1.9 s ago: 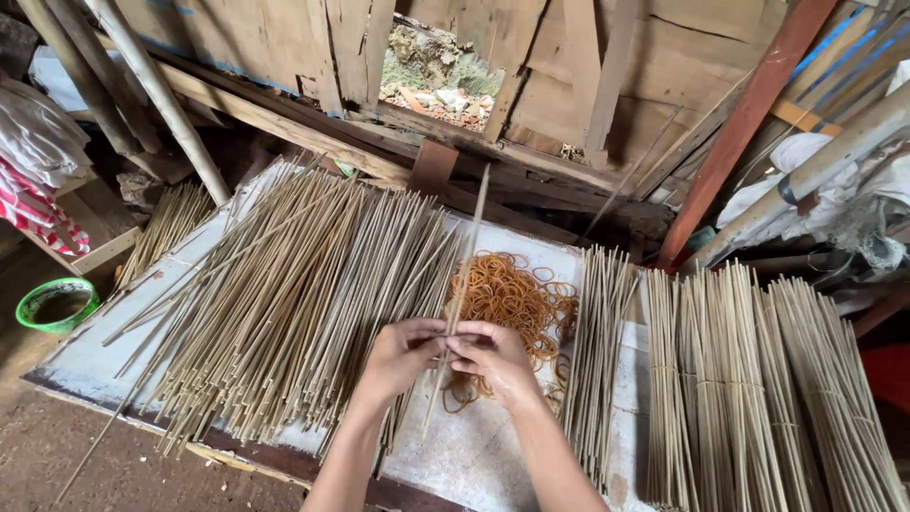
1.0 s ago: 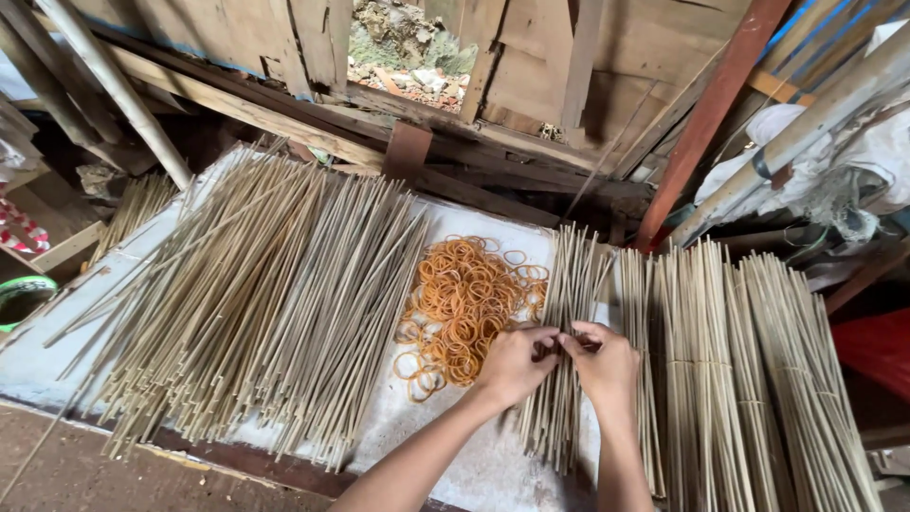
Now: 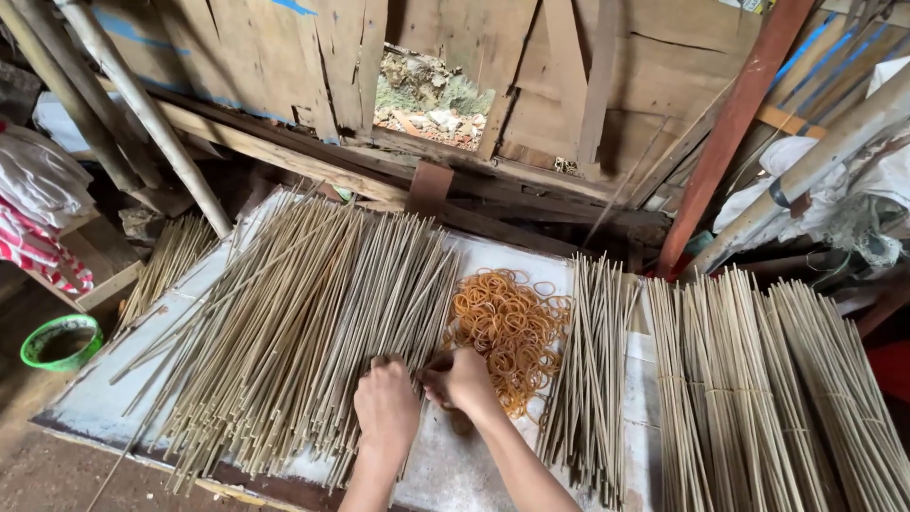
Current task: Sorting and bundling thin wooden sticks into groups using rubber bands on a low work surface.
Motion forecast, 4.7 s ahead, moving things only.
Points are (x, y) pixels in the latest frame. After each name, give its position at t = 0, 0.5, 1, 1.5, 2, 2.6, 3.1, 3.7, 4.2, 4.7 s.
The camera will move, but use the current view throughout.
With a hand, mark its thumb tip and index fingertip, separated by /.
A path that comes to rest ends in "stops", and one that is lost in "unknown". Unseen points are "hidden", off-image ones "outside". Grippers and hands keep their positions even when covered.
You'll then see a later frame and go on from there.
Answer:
few thin wooden sticks: hidden (419, 367) (426, 370) (571, 332) (586, 369) hidden hidden hidden hidden hidden
few thin wooden sticks: hidden hidden hidden hidden hidden hidden (436, 345) (436, 348) (441, 342) (531, 335)
left hand: (393, 380)/(391, 378) (388, 393)/(399, 387) (422, 400)/(422, 378) (568, 382)/(572, 367) (594, 391)/(588, 374) (357, 370)/(359, 375) (357, 375)/(361, 381) (368, 382)/(379, 376) (378, 371)/(373, 365) (538, 390)/(538, 388)
right hand: (423, 369)/(423, 386) (419, 377)/(423, 388) (424, 357)/(422, 363) (559, 355)/(567, 331) (590, 354)/(604, 343) (403, 376)/(417, 374) (422, 371)/(423, 363) (424, 368)/(424, 358) (430, 368)/(432, 347) (528, 366)/(525, 345)

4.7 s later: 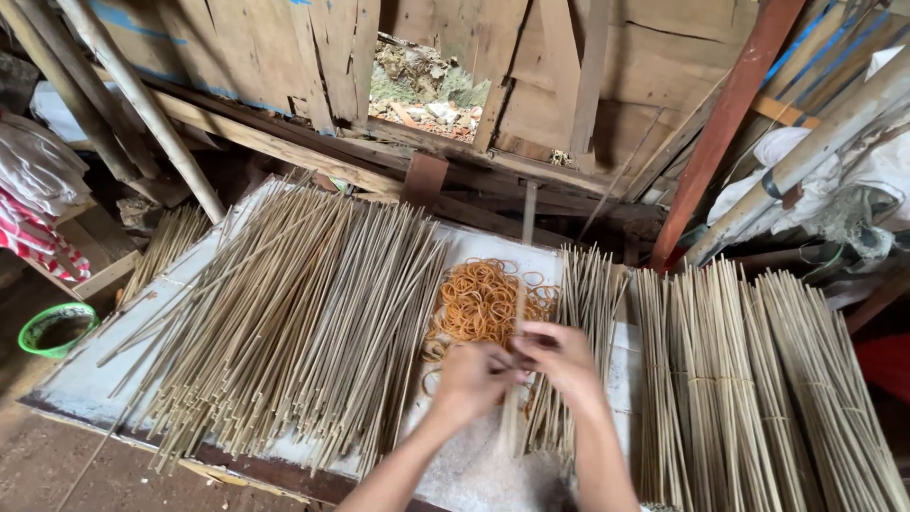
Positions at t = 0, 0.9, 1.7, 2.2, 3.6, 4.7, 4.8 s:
few thin wooden sticks: hidden hidden (391, 350) (556, 330) hidden hidden hidden
few thin wooden sticks: hidden hidden hidden hidden (375, 341) (412, 313) (419, 309)
left hand: (525, 373)/(525, 371) (407, 349)/(408, 357) (392, 377)/(387, 365) (547, 402)/(549, 385) (348, 359)/(348, 353) (362, 338)/(348, 362) (370, 336)/(359, 368)
right hand: (516, 350)/(514, 330) (471, 363)/(466, 352) (383, 352)/(391, 340) (553, 367)/(555, 341) (364, 339)/(368, 347) (383, 333)/(386, 333) (390, 326)/(394, 325)

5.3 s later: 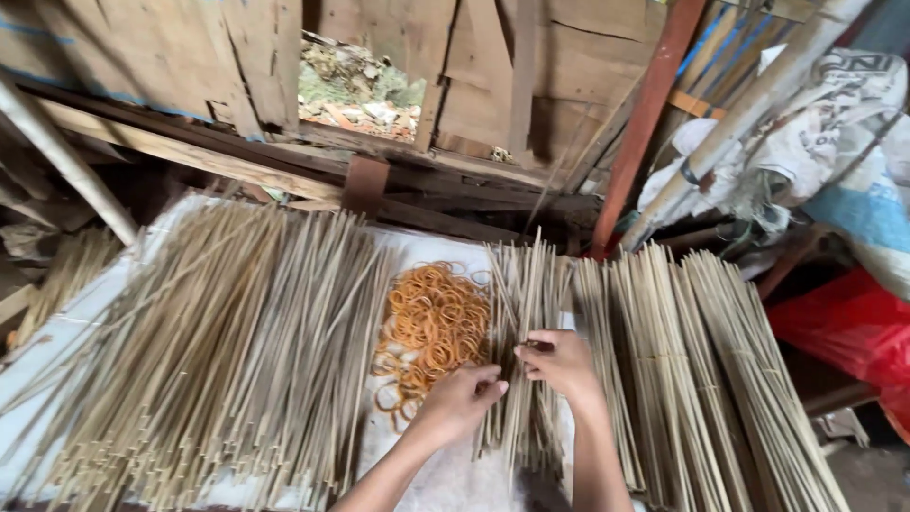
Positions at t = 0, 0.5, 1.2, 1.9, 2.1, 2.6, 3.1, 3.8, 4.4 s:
bundle of wooden sticks: (528, 353) (528, 356) (544, 357) (546, 358) (544, 356) (553, 355) (539, 357) (539, 354) (560, 257)
left hand: (508, 382)/(501, 368) (501, 406)/(503, 369) (536, 412)/(537, 396) (501, 420)/(518, 383) (488, 408)/(516, 376) (471, 400)/(496, 380) (515, 369)/(512, 357) (501, 374)/(500, 373) (593, 319)/(534, 237)
right hand: (515, 349)/(526, 334) (552, 337)/(567, 380) (517, 366)/(557, 366) (527, 376)/(541, 382) (526, 376)/(537, 377) (530, 364)/(579, 344) (522, 364)/(569, 348) (538, 356)/(542, 353) (543, 333)/(563, 295)

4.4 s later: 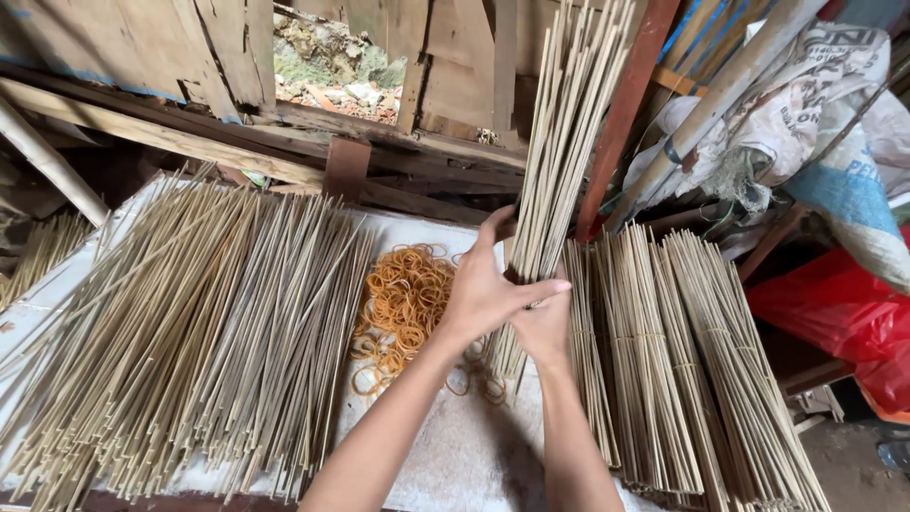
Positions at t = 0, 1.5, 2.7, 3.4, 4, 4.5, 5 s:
bundle of wooden sticks: (540, 235) (547, 242) (362, 396) (344, 404) (328, 411) (355, 431) (368, 445)
orange rubber band: hidden (502, 390) (493, 395) (512, 384) (511, 382) (480, 380) (456, 393)
left hand: (565, 292)/(509, 211) (578, 278)/(554, 272) (418, 364)/(427, 350) (399, 375)/(412, 364) (378, 401)/(408, 387) (400, 407)/(421, 378) (402, 429)/(441, 353)
right hand: (523, 310)/(542, 272) (489, 319)/(500, 305) (484, 408)/(489, 404) (523, 362)/(514, 340) (483, 419)/(500, 331) (460, 422)/(461, 376) (567, 393)/(536, 355)

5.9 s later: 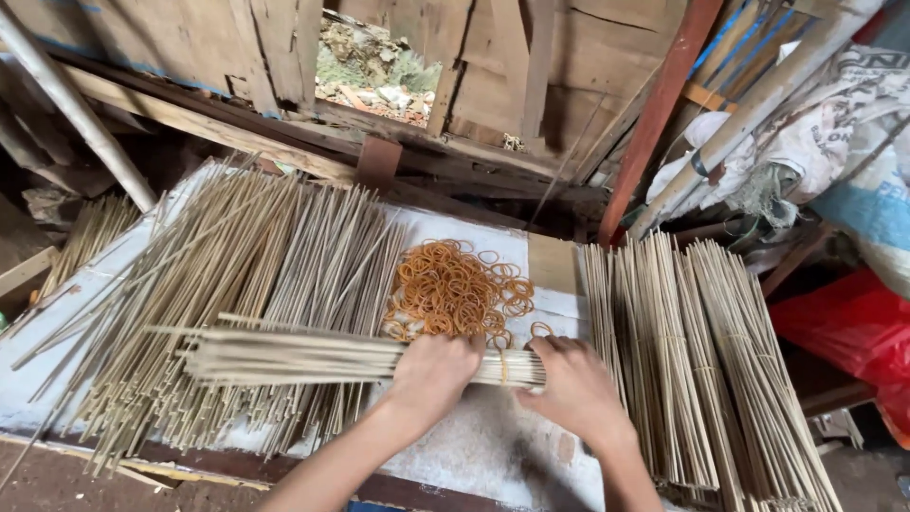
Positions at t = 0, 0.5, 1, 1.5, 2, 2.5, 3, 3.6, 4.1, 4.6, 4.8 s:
bundle of wooden sticks: (373, 358) (463, 327) (460, 324) (470, 325) (460, 315) (444, 263) (617, 284) (699, 333) (705, 345) stops
orange rubber band: (503, 367) (500, 355) (497, 344) (494, 334) (495, 334) (472, 296) (619, 297) (669, 325) (711, 348) stops
left hand: (452, 356)/(464, 360) (465, 338)/(468, 336) (462, 331)/(463, 335) (473, 327)/(476, 329) (467, 304)/(470, 308) (438, 267)/(474, 253) (640, 348)/(604, 294) (732, 377)/(721, 331) (640, 354)/(643, 329) (485, 392)/(488, 383) (484, 384)/(488, 378)
right hand: (515, 394)/(528, 357) (524, 362)/(531, 334) (514, 355)/(519, 328) (498, 344)/(505, 323) (512, 363)/(522, 349) (517, 369)/(530, 329) (620, 379)/(655, 339) (714, 429)/(740, 382) (675, 379)/(699, 364) (534, 376)/(534, 375) (532, 378)/(530, 369)

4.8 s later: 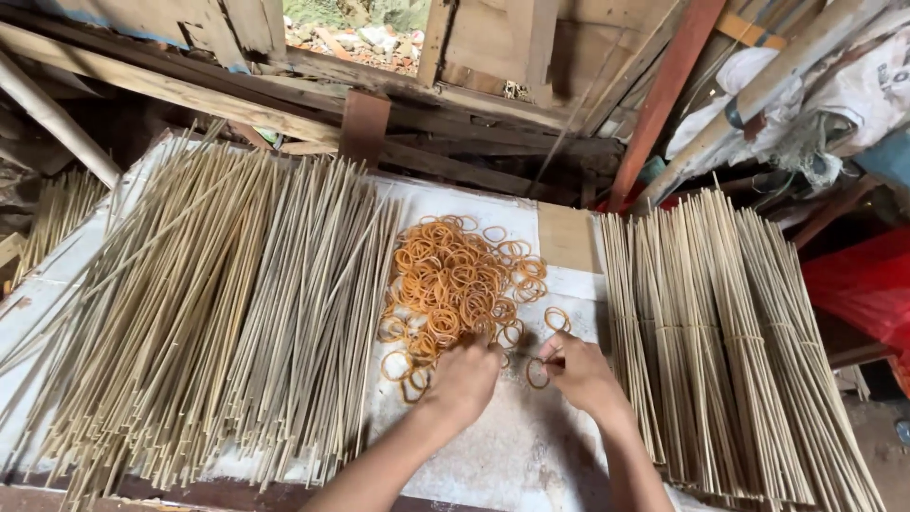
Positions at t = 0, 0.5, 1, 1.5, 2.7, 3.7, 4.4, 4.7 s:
pile of orange rubber bands: (452, 284) (450, 279) (432, 273) (443, 296) (432, 288) stops
few thin wooden sticks: hidden hidden hidden hidden hidden (322, 329) (351, 307) (366, 278)
left hand: (491, 378)/(496, 370) (484, 344)/(500, 327) (443, 354)/(464, 305) (387, 315)/(381, 329) (265, 330)/(220, 312) (294, 383)/(302, 376) (294, 357)/(293, 350) (380, 365)/(368, 340)
right hand: (544, 371)/(541, 360) (531, 292)/(551, 276) (465, 268)/(482, 246) (484, 294)/(483, 279) (289, 335)/(318, 339) (315, 337)/(313, 343) (348, 322)/(346, 317) (361, 321)/(367, 312)

